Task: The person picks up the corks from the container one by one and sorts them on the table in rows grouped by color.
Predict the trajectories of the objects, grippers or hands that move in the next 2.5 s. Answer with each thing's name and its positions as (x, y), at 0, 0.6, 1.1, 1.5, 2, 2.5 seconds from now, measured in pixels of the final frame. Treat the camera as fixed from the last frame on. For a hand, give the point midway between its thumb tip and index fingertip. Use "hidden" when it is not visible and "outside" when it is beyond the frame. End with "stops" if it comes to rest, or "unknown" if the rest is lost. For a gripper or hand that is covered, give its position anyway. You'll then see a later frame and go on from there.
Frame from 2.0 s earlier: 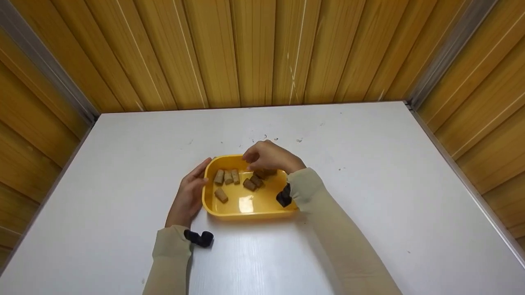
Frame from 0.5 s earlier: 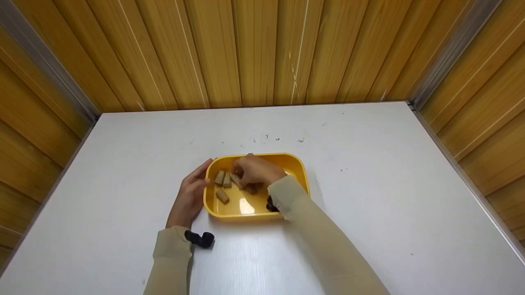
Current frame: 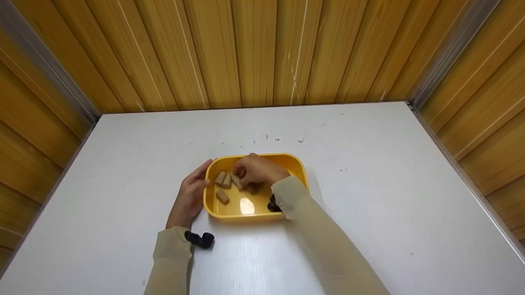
light tan cork: (236, 181) (235, 177) (235, 170) (243, 162) (265, 155) (287, 150)
right hand: (240, 185) (238, 179) (237, 172) (246, 165) (269, 159) (290, 154)

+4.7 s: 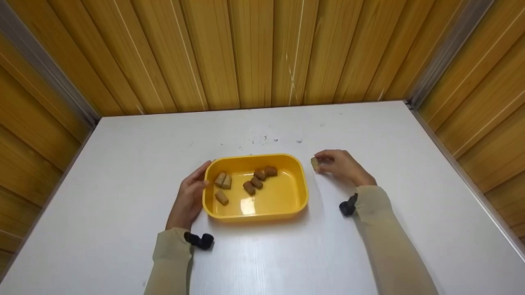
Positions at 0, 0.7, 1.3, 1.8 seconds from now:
right hand: (321, 165) (321, 165) (320, 158) (303, 151)

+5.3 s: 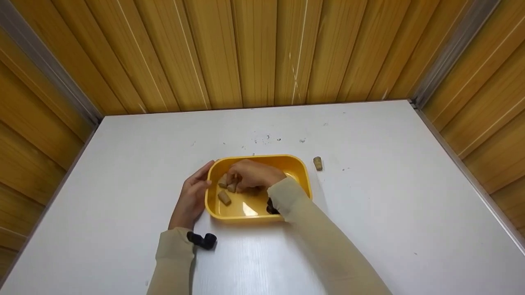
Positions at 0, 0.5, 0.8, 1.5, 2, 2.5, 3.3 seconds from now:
light tan cork: (232, 185) (234, 187) (235, 184) (242, 170) (255, 161) (270, 151) (301, 146)
right hand: (235, 192) (235, 191) (234, 188) (245, 174) (257, 166) (272, 157) (305, 149)

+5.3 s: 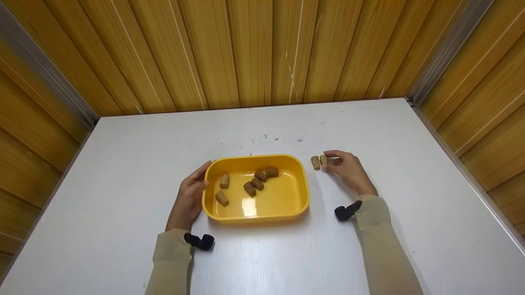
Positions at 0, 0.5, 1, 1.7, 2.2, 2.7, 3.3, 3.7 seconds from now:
right hand: (329, 163) (328, 163) (330, 158) (329, 162) (329, 162) (328, 157) (315, 144) (294, 143)

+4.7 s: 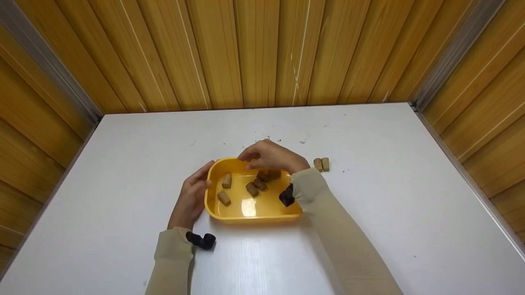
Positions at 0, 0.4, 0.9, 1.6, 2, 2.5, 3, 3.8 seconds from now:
light tan cork: (226, 180) (226, 180) (227, 182) (229, 185) (234, 187) (238, 184) (246, 174) (273, 150)
right hand: (247, 167) (236, 176) (232, 187) (236, 188) (237, 191) (240, 186) (249, 178) (276, 155)

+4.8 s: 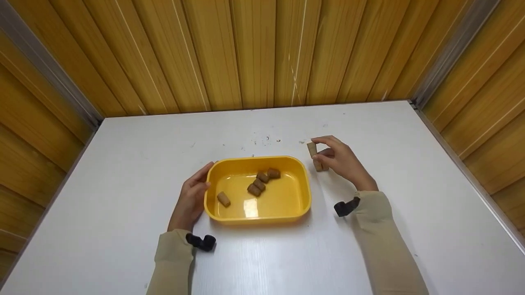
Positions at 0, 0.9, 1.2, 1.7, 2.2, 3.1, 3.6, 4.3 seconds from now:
light tan cork: (312, 149) (333, 157) (333, 162) stops
right hand: (317, 152) (339, 160) (340, 162) (340, 165) (339, 164) (341, 165) (338, 158) (308, 152)

